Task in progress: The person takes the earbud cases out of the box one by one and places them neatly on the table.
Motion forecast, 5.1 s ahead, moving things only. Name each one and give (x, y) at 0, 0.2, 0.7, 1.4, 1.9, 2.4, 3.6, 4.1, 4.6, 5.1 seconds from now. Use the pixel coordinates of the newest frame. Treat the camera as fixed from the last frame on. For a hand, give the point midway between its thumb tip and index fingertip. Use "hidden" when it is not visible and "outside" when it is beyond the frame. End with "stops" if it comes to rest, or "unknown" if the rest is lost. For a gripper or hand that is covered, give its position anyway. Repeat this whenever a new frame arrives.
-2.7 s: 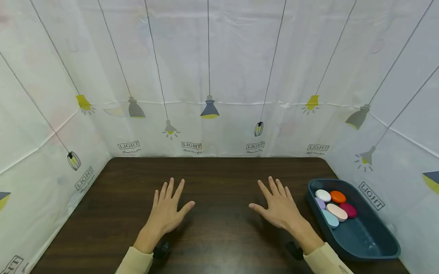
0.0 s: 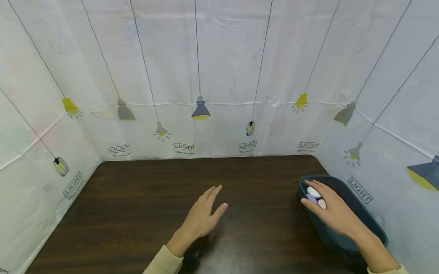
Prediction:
dark teal plastic box: (342, 215) (342, 215) (342, 215) (342, 215) (342, 215) (342, 215) (332, 213) (329, 212) (327, 211) (325, 209)
pale pink oval earbud case: (322, 204) (322, 204) (322, 204) (322, 204) (322, 204) (322, 204) (320, 206) (318, 205) (315, 204) (313, 203)
light blue oval earbud case: (322, 215) (322, 215) (322, 215) (322, 215) (322, 215) (322, 215) (311, 212) (309, 211) (307, 211) (305, 210)
left hand: (229, 194) (234, 196) (242, 194) (250, 192) unknown
right hand: (308, 189) (315, 188) (328, 189) (341, 191) (348, 191) (350, 197) (349, 200) (346, 198) (343, 197) (339, 195)

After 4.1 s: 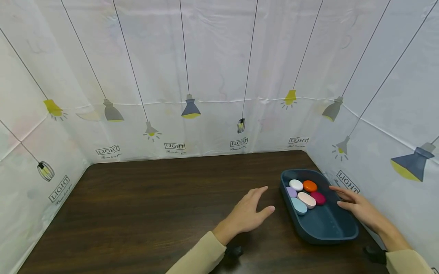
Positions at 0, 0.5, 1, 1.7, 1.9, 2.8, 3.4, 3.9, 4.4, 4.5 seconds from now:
dark teal plastic box: (318, 206) (315, 205) (313, 204) (311, 204) (310, 204) (299, 202) (290, 200) (280, 200) (272, 199) (271, 199)
pale pink oval earbud case: (307, 199) (304, 199) (301, 198) (300, 198) (299, 198) (289, 196) (281, 195) (271, 195) (265, 194) (263, 194)
light blue oval earbud case: (299, 206) (297, 206) (295, 205) (293, 204) (292, 204) (281, 202) (272, 201) (263, 200) (256, 200) (254, 200)
left hand: (275, 195) (284, 196) (291, 196) (295, 199) (294, 199) (282, 196) (271, 195) (263, 194) (256, 193) (253, 193)
right hand: (335, 192) (332, 191) (328, 189) (327, 189) (326, 189) (316, 188) (308, 187) (299, 187) (292, 187) (290, 187)

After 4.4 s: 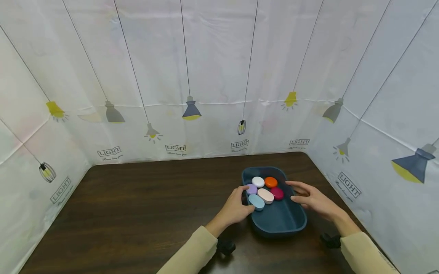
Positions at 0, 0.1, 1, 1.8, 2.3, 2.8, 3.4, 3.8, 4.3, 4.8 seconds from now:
dark teal plastic box: (273, 201) (271, 200) (258, 199) (246, 199) (238, 198) (233, 198) (232, 198) (228, 198) (222, 198) (214, 199)
pale pink oval earbud case: (265, 196) (264, 196) (251, 195) (241, 195) (233, 195) (228, 195) (227, 195) (223, 194) (219, 195) (211, 195)
light blue oval earbud case: (257, 202) (254, 202) (242, 201) (231, 201) (223, 201) (218, 201) (218, 201) (213, 201) (209, 201) (201, 201)
left hand: (256, 194) (254, 194) (241, 192) (229, 191) (222, 192) (217, 192) (216, 191) (212, 191) (206, 191) (198, 192)
right hand: (292, 188) (290, 188) (278, 188) (266, 188) (259, 187) (254, 187) (252, 187) (249, 187) (243, 187) (236, 187)

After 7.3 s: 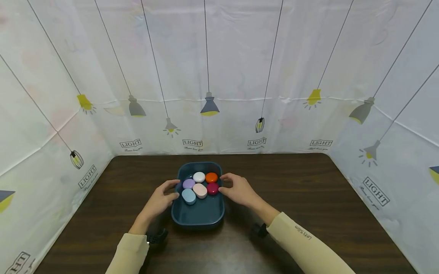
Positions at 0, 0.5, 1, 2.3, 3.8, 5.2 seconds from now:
pale pink oval earbud case: (200, 190) (200, 190) (200, 190) (197, 191) (205, 190) (228, 170)
right hand: (225, 182) (221, 179) (208, 180) (202, 193) (209, 191) (232, 170)

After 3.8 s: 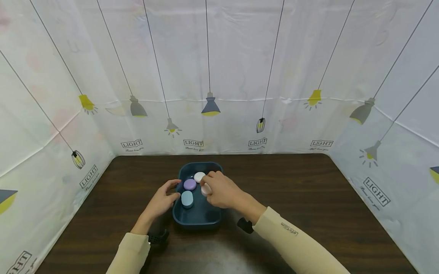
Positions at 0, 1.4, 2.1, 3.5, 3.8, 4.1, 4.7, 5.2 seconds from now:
pale pink oval earbud case: (206, 190) (229, 170) (229, 173) (233, 177) stops
right hand: (210, 191) (233, 170) (234, 173) (233, 172) (231, 172) (224, 175) (210, 183) (200, 189)

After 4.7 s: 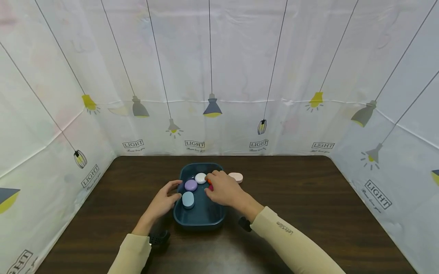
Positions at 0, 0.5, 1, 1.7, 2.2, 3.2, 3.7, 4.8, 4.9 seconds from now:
light blue oval earbud case: (188, 199) (188, 199) (188, 199) (187, 199) (191, 200) (196, 201) (202, 192) (229, 172) (232, 170)
right hand: (211, 184) (202, 190) (196, 197) (193, 200) (198, 202) (201, 202) (207, 192) (232, 172) (234, 170)

